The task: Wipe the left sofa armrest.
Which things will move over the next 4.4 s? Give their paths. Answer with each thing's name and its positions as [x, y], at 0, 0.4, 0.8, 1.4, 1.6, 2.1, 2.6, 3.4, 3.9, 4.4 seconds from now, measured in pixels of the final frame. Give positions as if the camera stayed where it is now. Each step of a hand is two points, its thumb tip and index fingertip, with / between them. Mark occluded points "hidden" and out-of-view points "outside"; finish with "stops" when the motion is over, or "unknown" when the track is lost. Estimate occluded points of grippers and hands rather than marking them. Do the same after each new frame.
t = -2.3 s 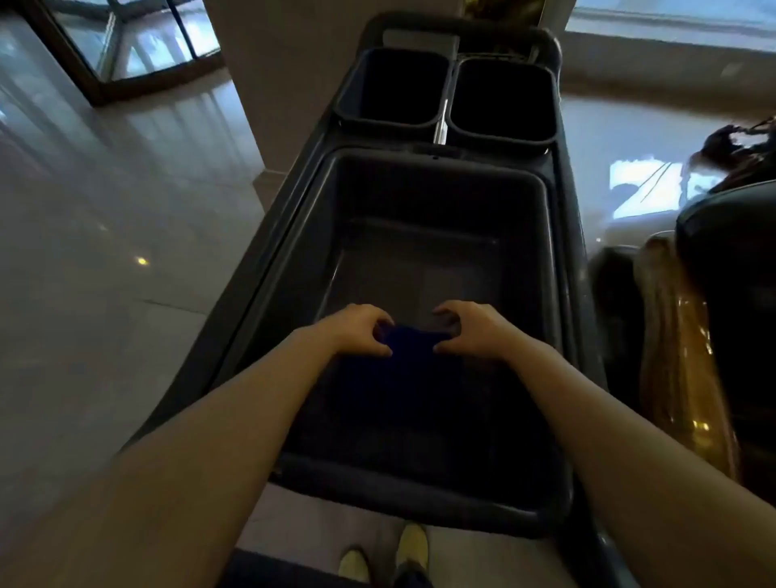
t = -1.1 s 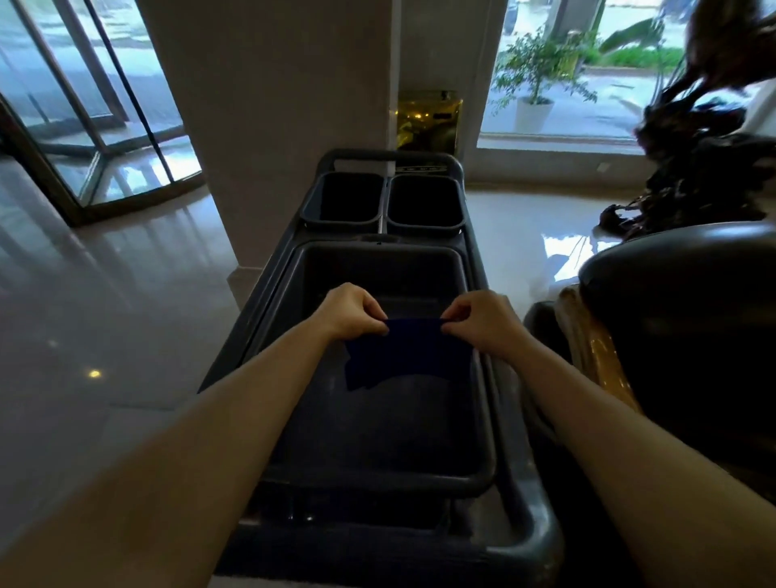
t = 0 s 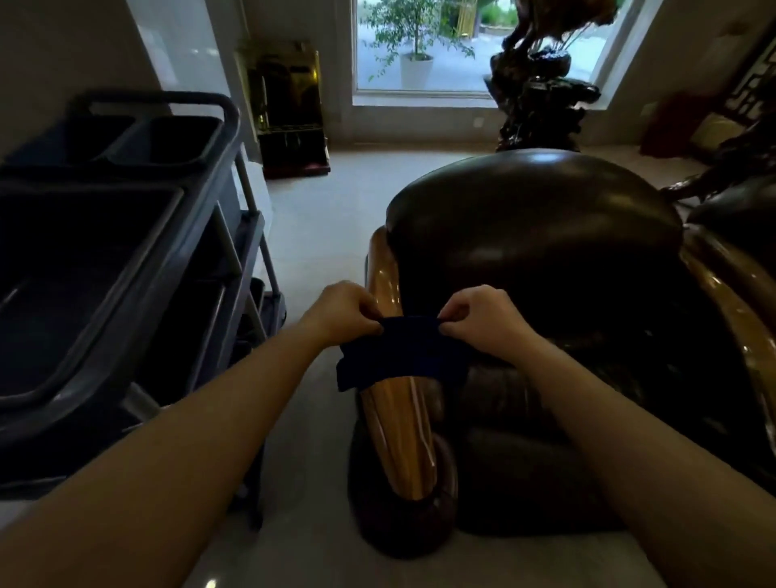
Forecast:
dark blue rag: [405, 350] [426, 422] [420, 458] [418, 474] [421, 476] [414, 448] [402, 393] [389, 321] [384, 285] [385, 280]
left hand: [382, 333]/[382, 327] [407, 409]/[407, 402] [403, 452]/[405, 445] [403, 474]/[403, 461] [407, 472]/[397, 446] [405, 441]/[386, 420] [392, 375]/[375, 357] [379, 305]/[365, 290] [377, 270]/[364, 259] [373, 279]/[373, 268]
right hand: [438, 334]/[437, 328] [449, 406]/[449, 401] [440, 453]/[436, 447] [440, 472]/[440, 454] [432, 468]/[444, 441] [420, 435]/[435, 413] [407, 370]/[419, 351] [391, 301]/[404, 286] [389, 268]/[403, 256] [398, 281]/[396, 268]

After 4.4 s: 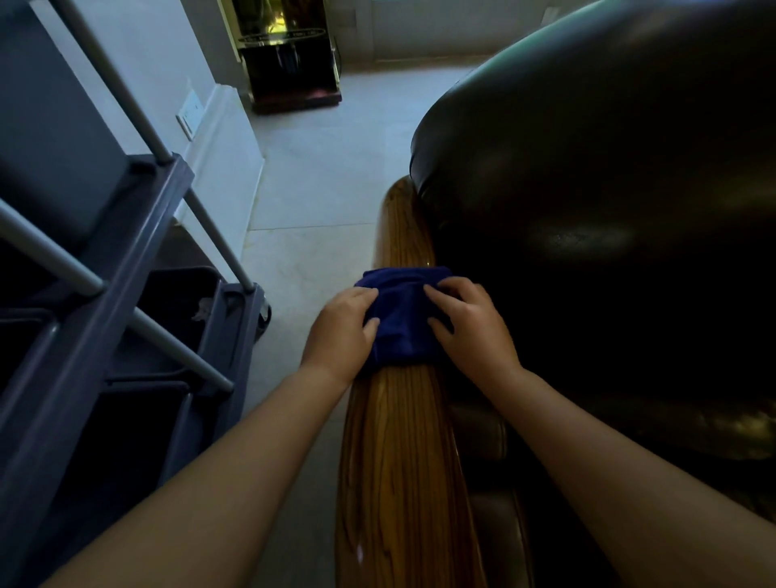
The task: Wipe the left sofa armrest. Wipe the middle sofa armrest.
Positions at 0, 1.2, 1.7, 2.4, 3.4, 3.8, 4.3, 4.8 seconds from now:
dark blue rag: [404, 315] hidden hidden hidden hidden outside outside outside

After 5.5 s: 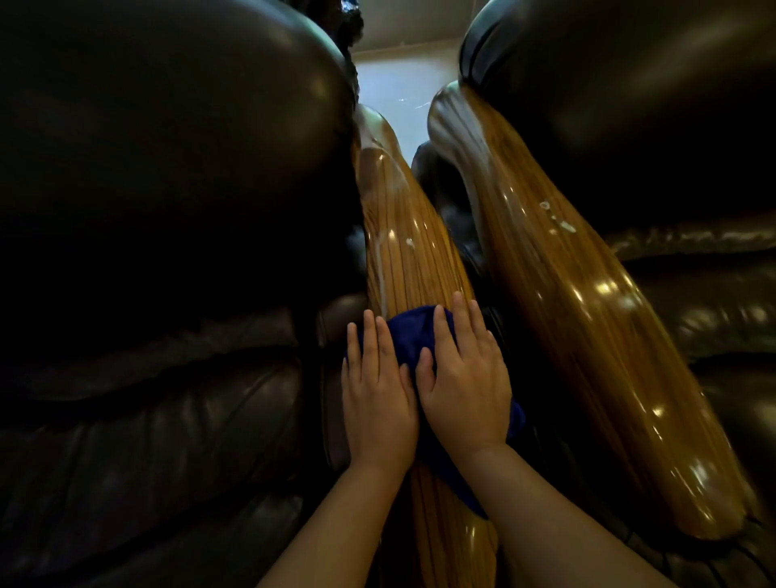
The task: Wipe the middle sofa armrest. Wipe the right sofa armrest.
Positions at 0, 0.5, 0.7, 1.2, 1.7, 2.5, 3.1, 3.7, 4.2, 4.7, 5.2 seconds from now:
dark blue rag: [422, 394] [409, 286] [404, 251] [396, 214] [408, 203] [455, 185] hidden hidden outside [610, 297] [618, 287]
left hand: [403, 363]/[377, 319] [389, 255]/[363, 219] [388, 224]/[361, 188] [382, 184]/[361, 159] [393, 200]/[383, 159] [405, 184]/[421, 181] unknown
right hand: [429, 348]/[445, 311] [412, 243]/[428, 219] [407, 216]/[423, 194] [397, 166]/[410, 146] [423, 198]/[421, 158] [501, 131]/[483, 124] unknown

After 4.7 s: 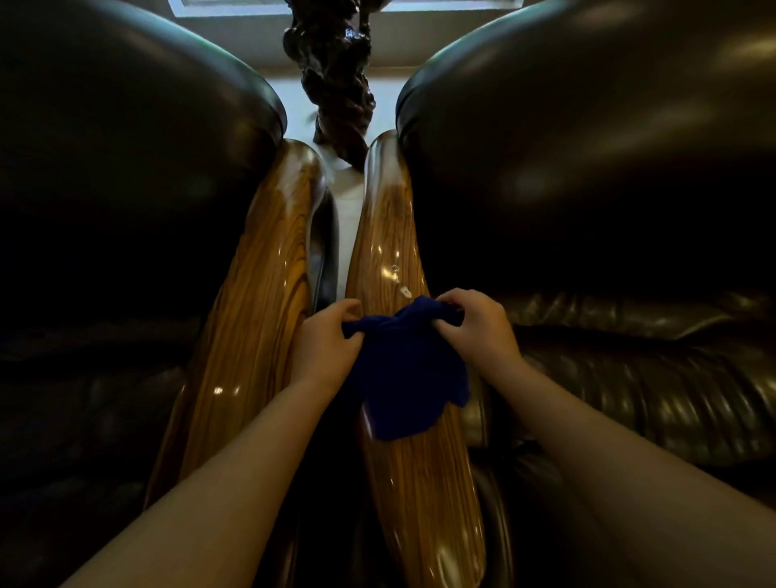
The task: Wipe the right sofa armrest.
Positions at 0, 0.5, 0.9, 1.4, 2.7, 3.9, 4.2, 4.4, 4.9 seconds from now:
dark blue rag: [406, 366] [400, 360] [389, 322] [387, 271] [410, 195] hidden hidden hidden outside
left hand: [359, 328]/[354, 295] [391, 347]/[372, 306] [381, 298]/[355, 268] [380, 242]/[363, 214] [386, 168]/[392, 164] unknown
right hand: [434, 318]/[434, 300] [408, 343]/[425, 302] [395, 293]/[417, 260] [394, 239]/[412, 215] [430, 166]/[427, 164] unknown

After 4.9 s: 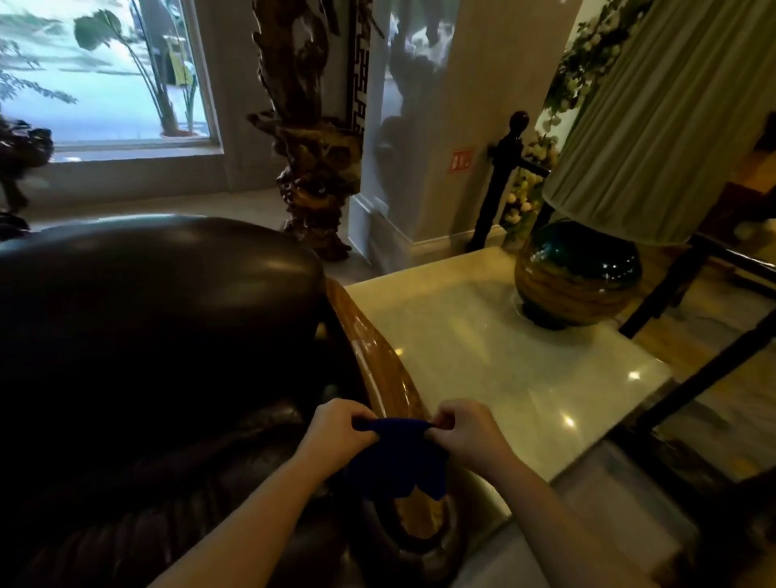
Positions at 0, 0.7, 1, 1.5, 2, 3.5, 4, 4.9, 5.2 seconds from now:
dark blue rag: [398, 458] [415, 472] [413, 471] [411, 465] [404, 436] [365, 343] [355, 323] [366, 327] [376, 295]
left hand: [377, 431]/[383, 420] [389, 455]/[393, 445] [386, 445]/[377, 424] [400, 443]/[384, 423] [389, 413]/[373, 396] [350, 318]/[336, 307] [344, 296]/[331, 285] [347, 309]/[350, 304] [345, 275]/[350, 272]
right hand: [424, 430]/[429, 432] [417, 442]/[417, 439] [412, 434]/[411, 428] [410, 439]/[411, 414] [400, 409]/[403, 385] [358, 316]/[362, 302] [355, 296]/[363, 286] [377, 302]/[369, 303] [393, 258]/[384, 259]

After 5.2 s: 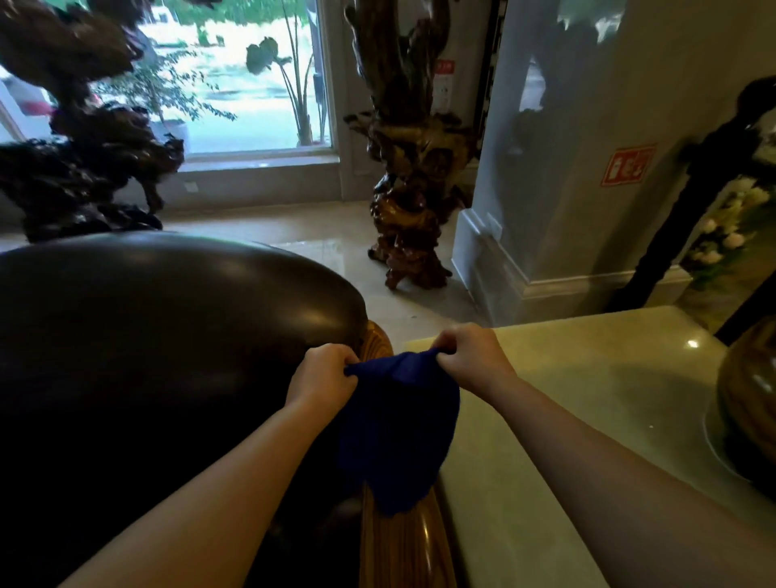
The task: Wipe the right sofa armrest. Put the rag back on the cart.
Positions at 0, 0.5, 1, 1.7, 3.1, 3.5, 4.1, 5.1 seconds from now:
dark blue rag: [398, 424] [364, 320] hidden hidden hidden hidden hidden hidden
left hand: [348, 374]/[360, 369] [165, 254]/[202, 237] unknown
right hand: [445, 356]/[429, 353] [395, 165]/[360, 168] unknown

